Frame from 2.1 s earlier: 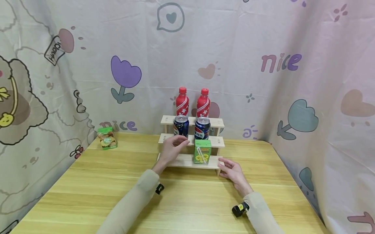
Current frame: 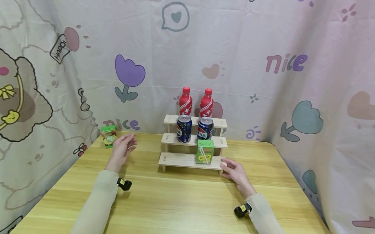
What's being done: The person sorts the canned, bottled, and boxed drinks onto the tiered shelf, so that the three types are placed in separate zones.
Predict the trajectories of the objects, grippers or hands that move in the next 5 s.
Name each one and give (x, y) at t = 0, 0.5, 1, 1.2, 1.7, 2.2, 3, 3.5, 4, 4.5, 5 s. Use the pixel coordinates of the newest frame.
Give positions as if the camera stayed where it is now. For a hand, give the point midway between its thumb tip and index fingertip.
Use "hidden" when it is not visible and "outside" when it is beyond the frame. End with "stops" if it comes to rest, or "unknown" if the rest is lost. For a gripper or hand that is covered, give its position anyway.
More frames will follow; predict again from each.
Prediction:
green juice box: (109, 136) (109, 136) (109, 136) (111, 137) (112, 137) (115, 138) (122, 135) (134, 134) (143, 136) (152, 140) (163, 143)
left hand: (129, 135) (118, 136) (102, 134) (98, 133) (99, 133) (101, 133) (109, 130) (121, 129) (130, 130) (140, 134) (153, 138)

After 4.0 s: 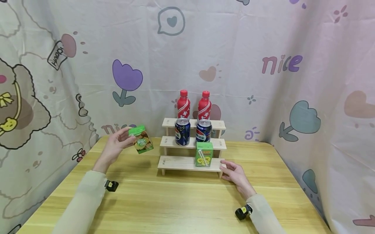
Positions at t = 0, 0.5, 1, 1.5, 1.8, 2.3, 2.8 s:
green juice box: (141, 140) (150, 143) (162, 146) (172, 151) (177, 153) (181, 154) (181, 154)
left hand: (129, 134) (139, 138) (152, 141) (164, 145) (170, 147) (174, 146) (174, 146)

